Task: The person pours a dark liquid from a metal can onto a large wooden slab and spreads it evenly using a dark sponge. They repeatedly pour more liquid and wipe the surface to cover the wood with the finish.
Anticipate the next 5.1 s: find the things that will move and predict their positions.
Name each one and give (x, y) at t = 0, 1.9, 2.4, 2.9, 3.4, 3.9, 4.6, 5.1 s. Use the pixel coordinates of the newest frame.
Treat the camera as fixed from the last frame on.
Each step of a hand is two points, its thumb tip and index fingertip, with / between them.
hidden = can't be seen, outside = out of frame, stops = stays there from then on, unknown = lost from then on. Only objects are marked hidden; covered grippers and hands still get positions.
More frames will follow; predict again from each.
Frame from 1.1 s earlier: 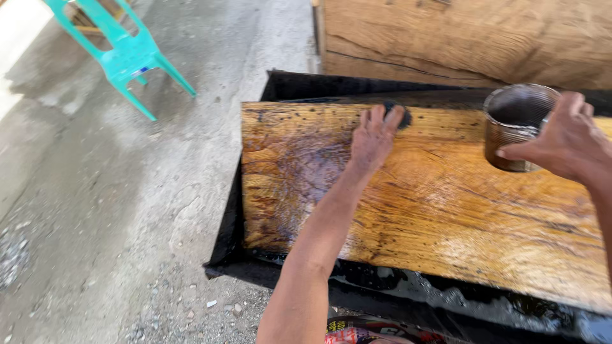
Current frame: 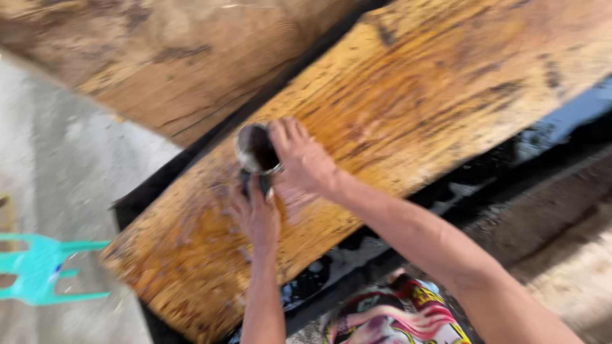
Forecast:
metal can: (258, 149) outside outside outside (546, 104) (418, 52) (409, 4) (548, 9)
dark sponge: (255, 183) hidden hidden hidden (415, 189) (357, 44) (344, 29) outside
right hand: (281, 172)/(277, 122) outside outside (598, 161)/outside (535, 133)/(571, 79) (429, 82)/(436, 17) (413, 36)/outside (535, 45)/outside

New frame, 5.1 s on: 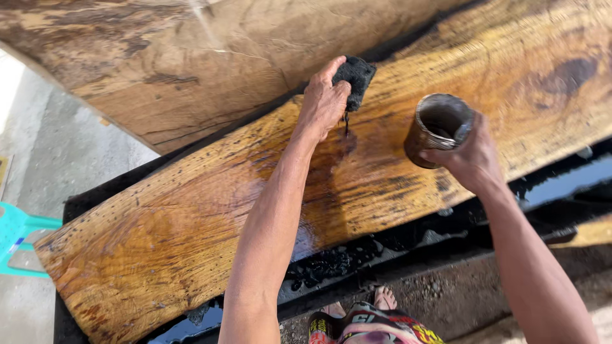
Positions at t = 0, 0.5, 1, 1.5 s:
metal can: (438, 130) (505, 144) (480, 67) (543, 28)
dark sponge: (352, 82) (406, 77) (460, 47) (490, 28)
left hand: (342, 86)/(342, 56) (396, 77)/(400, 51) (446, 53)/(458, 20) (479, 47)/(492, 5)
right hand: (424, 157)/(470, 114) (484, 172)/(541, 130) (469, 100)/(506, 46) (532, 55)/outside

